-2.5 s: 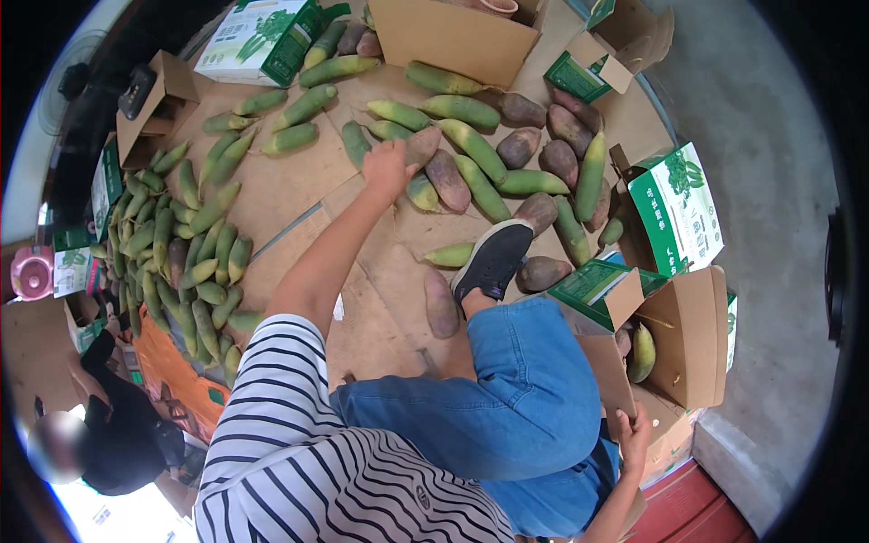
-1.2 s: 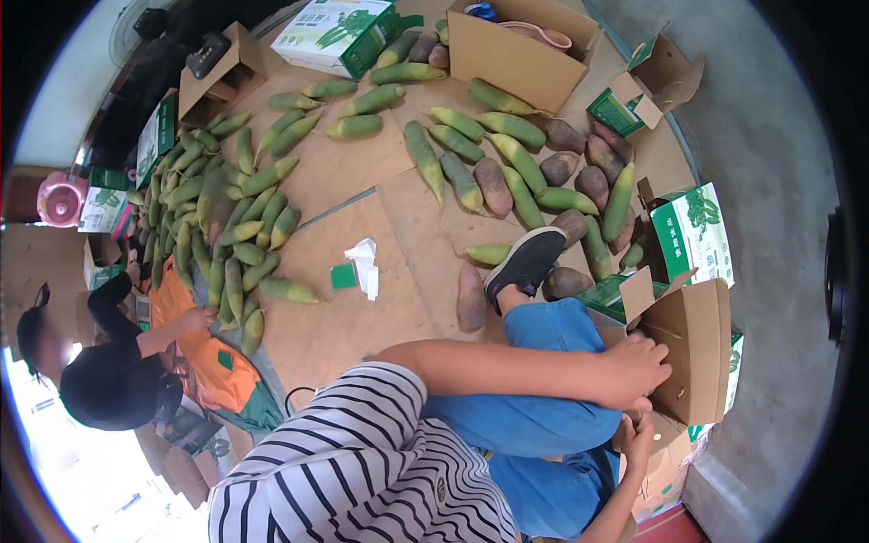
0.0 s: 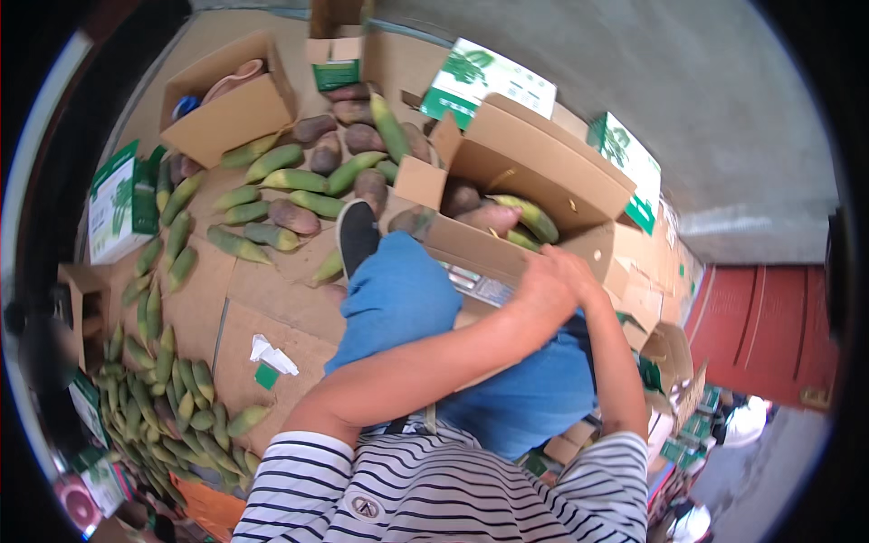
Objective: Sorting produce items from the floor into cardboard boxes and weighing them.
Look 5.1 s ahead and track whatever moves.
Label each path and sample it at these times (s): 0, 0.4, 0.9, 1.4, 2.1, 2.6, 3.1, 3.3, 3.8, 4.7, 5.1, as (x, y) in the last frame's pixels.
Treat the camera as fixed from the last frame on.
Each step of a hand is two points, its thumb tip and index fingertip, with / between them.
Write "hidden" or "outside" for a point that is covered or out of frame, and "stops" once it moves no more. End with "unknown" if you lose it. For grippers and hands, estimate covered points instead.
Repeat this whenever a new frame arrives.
large open green-and-white produce box: (523, 210) (512, 212) (515, 223) (557, 231) (583, 241) (556, 216) (557, 231) (556, 228) (557, 230) (551, 230) (546, 231)
open green cardboard produce box: hidden hidden (583, 492) (583, 492) (583, 492) (583, 492) (583, 492) (562, 489) (543, 488) (548, 495) (548, 495)
open green cardboard box of radishes: hidden hidden (605, 452) (605, 452) (605, 452) (605, 452) (605, 452) (605, 452) (605, 452) (587, 443) (576, 455)
left hand: (536, 284)/(534, 276) (526, 310)/(527, 298) (502, 283)/(528, 263) (494, 258)/(522, 241) (518, 236)/(541, 204) (507, 241)/(539, 209) (516, 243)/(545, 214) (515, 241)/(539, 213) (518, 238)/(544, 208) (512, 247)/(545, 215) (518, 252)/(551, 220)
right hand: (525, 265)/(527, 247) (546, 252)/(553, 238) (555, 264)/(559, 245) (566, 263)/(571, 253) (580, 254)/(583, 253) (633, 293)/(642, 289) (561, 513)/(561, 528) (539, 516)/(527, 520) (523, 530)/(510, 534) (583, 474)/(573, 488) (570, 484)/(574, 487)

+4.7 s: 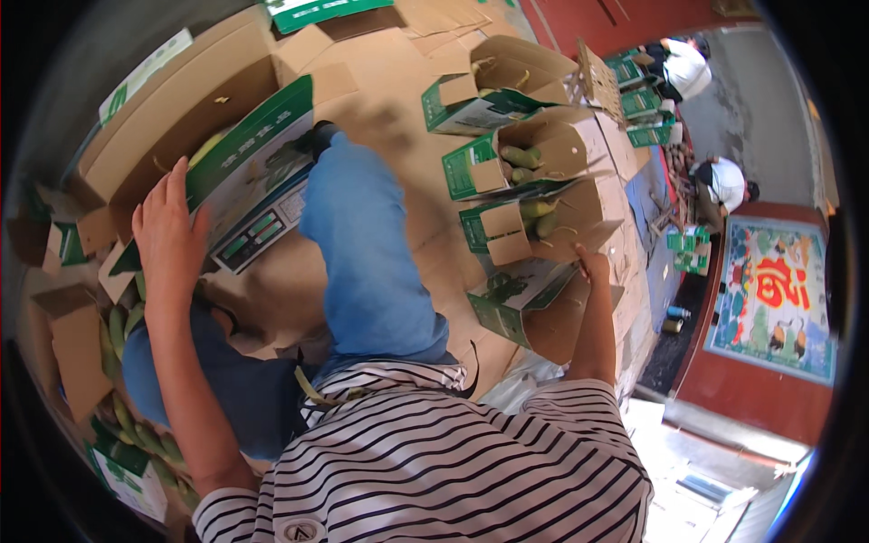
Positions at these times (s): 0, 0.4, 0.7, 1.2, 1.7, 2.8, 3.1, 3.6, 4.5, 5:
large open green-and-white produce box: (206, 152) (205, 159) (210, 151) (209, 153) (198, 154) (177, 187) (173, 187) (171, 191) (167, 194) (182, 171)
open green cardboard box of radishes: (540, 224) (551, 236) (555, 262) (531, 270) stops
open green cardboard box of radishes: (523, 160) (523, 160) (523, 160) (530, 167) (516, 184) hidden hidden hidden hidden (489, 205)
left hand: (199, 205)/(182, 157) (209, 200)/(192, 151) (213, 197)/(194, 149) (213, 191)/(196, 144) (209, 199)/(191, 151) (234, 171)/(221, 159) (236, 159)/(213, 139) (242, 158)/(221, 138) (238, 165)/(220, 152) (312, 222)/(302, 219)
right hand: (576, 249)/(581, 268) (578, 262)/(586, 261) (590, 280)/(595, 283) (550, 202)/(554, 195) (542, 197)/(546, 194) (536, 139)/(537, 135) (449, 100)/(449, 97) (349, 142)/(357, 155) (361, 115)/(388, 121) (343, 139)/(361, 137)

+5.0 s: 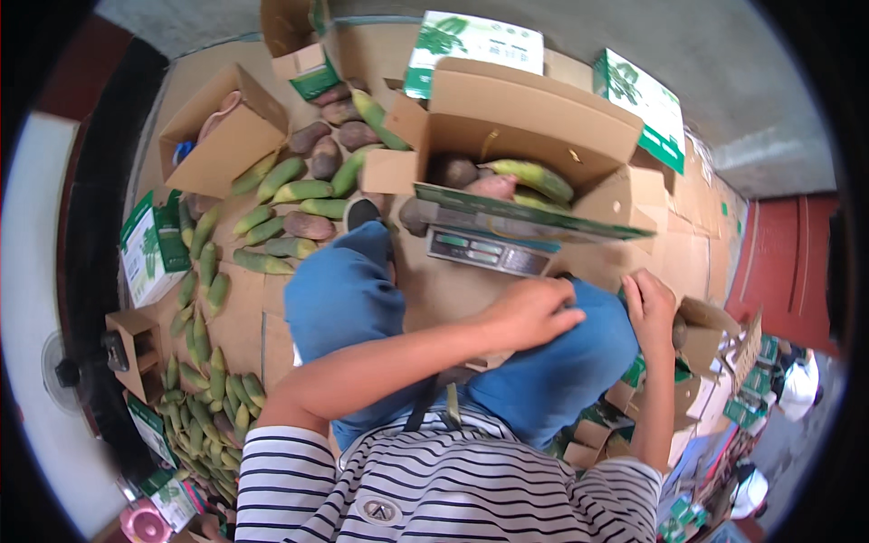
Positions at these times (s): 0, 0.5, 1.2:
left hand: (579, 320)/(568, 307) (518, 376)/(521, 350) (529, 211)/(549, 233)
right hand: (627, 280)/(635, 288) (598, 236)/(602, 210) (585, 203)/(596, 192)

